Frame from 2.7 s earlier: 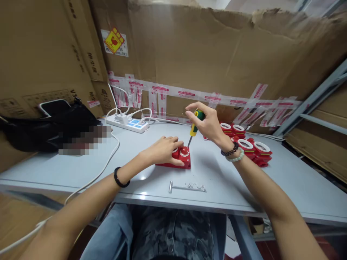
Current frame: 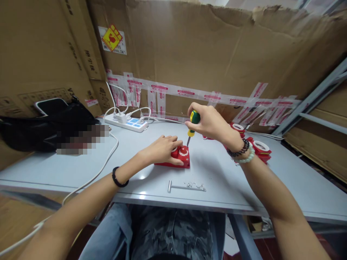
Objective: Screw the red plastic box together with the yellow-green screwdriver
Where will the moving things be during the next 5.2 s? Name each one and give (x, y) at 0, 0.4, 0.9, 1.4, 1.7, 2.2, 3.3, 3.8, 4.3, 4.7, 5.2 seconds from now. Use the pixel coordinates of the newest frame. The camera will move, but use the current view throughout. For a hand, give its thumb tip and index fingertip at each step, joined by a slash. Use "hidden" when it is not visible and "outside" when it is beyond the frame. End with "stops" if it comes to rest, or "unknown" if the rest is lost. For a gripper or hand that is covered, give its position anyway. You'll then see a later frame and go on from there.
left hand: (184, 164)/(179, 149) (184, 164)/(179, 149) (184, 164)/(179, 150) (184, 164)/(179, 149) (184, 164)/(180, 149) (184, 163)/(180, 149) (184, 164)/(180, 149) (184, 164)/(180, 149) (185, 164)/(179, 149) (184, 163)/(180, 149) (183, 157)/(181, 143)
right hand: (187, 123)/(189, 117) (186, 122)/(189, 116) (182, 118)/(193, 113) (184, 113)/(189, 114) (190, 114)/(186, 113) (186, 110)/(197, 115) (188, 109)/(192, 115) (195, 124)/(189, 121) (186, 114)/(193, 116) (191, 110)/(197, 115) (198, 108)/(208, 117)

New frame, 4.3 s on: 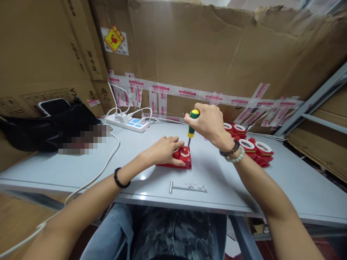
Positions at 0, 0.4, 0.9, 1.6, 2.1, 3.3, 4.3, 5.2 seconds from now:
yellow-green screwdriver: (192, 129) (193, 127) (198, 125) (195, 122) (206, 114) (209, 154) (203, 161) (208, 155)
red plastic box with white ring: (175, 157) (175, 157) (175, 153) (175, 155) (171, 148) stops
left hand: (186, 164)/(180, 150) (185, 164)/(181, 149) (184, 158)/(182, 143) (175, 164)/(183, 146) (182, 146)/(172, 136) (173, 156)/(181, 137) (178, 158)/(177, 140) (181, 154)/(175, 138)
right hand: (187, 114)/(194, 117) (192, 110)/(198, 116) (200, 108)/(209, 118) (195, 106)/(199, 114) (212, 94)/(213, 103) (209, 138)/(213, 140) (204, 145)/(205, 151) (210, 139)/(212, 144)

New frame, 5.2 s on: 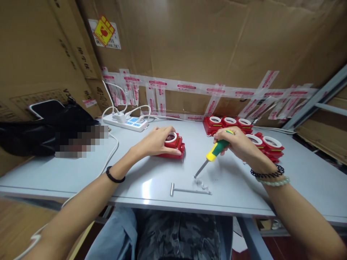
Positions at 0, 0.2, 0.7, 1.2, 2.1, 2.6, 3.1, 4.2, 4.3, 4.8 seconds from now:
yellow-green screwdriver: (213, 155) (216, 148) (216, 141) (217, 141) (218, 140) (217, 140) (215, 142) (217, 138) (216, 139) (219, 136)
red plastic box with white ring: (171, 146) (167, 143) (173, 149) (175, 150) (174, 150) (164, 150) (164, 149) (165, 152) (164, 152) (170, 145)
left hand: (182, 153)/(175, 137) (181, 148)/(173, 132) (182, 151)/(179, 137) (181, 151)/(179, 138) (182, 150)/(181, 135) (179, 158)/(178, 140) (193, 169)/(195, 159) (177, 166)/(184, 140) (175, 163)/(179, 142) (180, 153)/(180, 128)
right hand: (214, 136)/(216, 142) (220, 131)/(222, 135) (227, 124)/(227, 128) (226, 125)/(227, 128) (227, 124)/(228, 128) (226, 124)/(228, 128) (225, 124)/(226, 129) (231, 123)/(231, 127) (230, 123)/(229, 127) (236, 121)/(237, 124)

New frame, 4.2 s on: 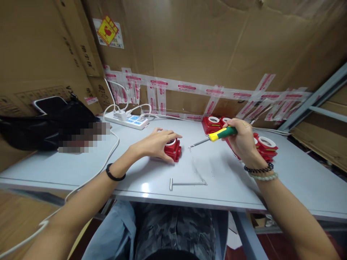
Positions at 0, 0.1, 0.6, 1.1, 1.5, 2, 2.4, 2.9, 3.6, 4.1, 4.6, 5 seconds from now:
yellow-green screwdriver: (214, 136) (214, 137) (216, 135) (217, 137) (215, 135) (208, 135) (208, 138) (208, 137) (206, 140) (206, 138) (209, 136) (211, 137)
red plastic box with white ring: (165, 149) (165, 148) (171, 142) (170, 141) (168, 140) (168, 134) stops
small metal hammer with chain: (188, 184) (188, 184) (188, 184) (188, 184) (188, 184) (184, 179) stops
left hand: (176, 163)/(183, 138) (174, 159)/(179, 140) (180, 149)/(180, 127) (180, 150)/(180, 129) (179, 150)/(179, 129) (176, 143)/(175, 125) (174, 139)/(176, 125) (174, 140)/(177, 124) (174, 139)/(176, 124) (174, 138)/(175, 123) (176, 142)/(175, 123) (177, 144)/(176, 123)
right hand: (228, 123)/(228, 126) (227, 123)/(226, 127) (233, 121)/(233, 124) (229, 121)/(226, 128) (223, 132)/(227, 126) (218, 134)/(218, 134) (216, 127)/(221, 145) (214, 129)/(220, 142) (210, 135)/(214, 144) (211, 132)/(215, 143) (222, 124)/(227, 143) (222, 127)/(227, 143)

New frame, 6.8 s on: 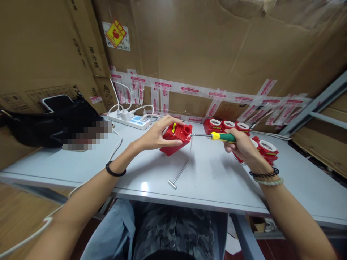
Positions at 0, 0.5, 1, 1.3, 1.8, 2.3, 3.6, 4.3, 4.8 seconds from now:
yellow-green screwdriver: (217, 136) (216, 137) (214, 137) (212, 138) (220, 139) (205, 147) (208, 152) (214, 155) (207, 153)
red plastic box with white ring: (175, 138) (172, 141) (172, 136) (174, 136) (175, 136) (177, 138) (182, 144) (182, 144) (179, 146)
left hand: (181, 143)/(184, 127) (177, 141)/(178, 128) (178, 135)/(181, 131) (185, 140)/(184, 136) (183, 140)/(183, 139) (185, 145)/(186, 144) (191, 152)/(192, 136) (192, 156)/(194, 136) (193, 153)/(195, 139)
right hand: (225, 130)/(231, 139) (224, 131)/(230, 139) (222, 131)/(227, 140) (220, 131)/(226, 142) (228, 126)/(230, 132) (189, 147)/(193, 150) (193, 157)/(193, 156) (200, 154)/(198, 148) (194, 155)/(196, 145)

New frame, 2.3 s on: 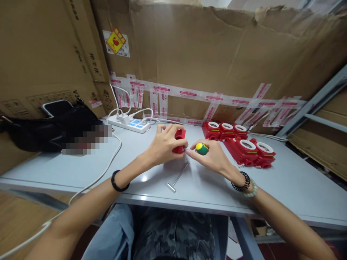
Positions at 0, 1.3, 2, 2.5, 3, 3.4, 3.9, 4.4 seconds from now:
yellow-green screwdriver: (203, 149) (206, 155) (212, 157) (205, 155) (205, 155) (204, 154) (202, 155) (206, 156)
red plastic box with white ring: (176, 141) (180, 147) (180, 147) (178, 149) stops
left hand: (184, 148)/(184, 146) (190, 155)/(191, 139) (191, 158)/(192, 139) (192, 156)/(193, 141) (193, 155)/(191, 142) (190, 151)/(191, 142) (191, 152)/(191, 141) (190, 153)/(192, 139)
right hand: (188, 150)/(191, 152) (191, 159)/(191, 159) (198, 156)/(196, 151) (192, 158)/(195, 148) (192, 156)/(195, 147) (192, 155)/(195, 146) (190, 156)/(193, 147) (190, 157)/(191, 158)

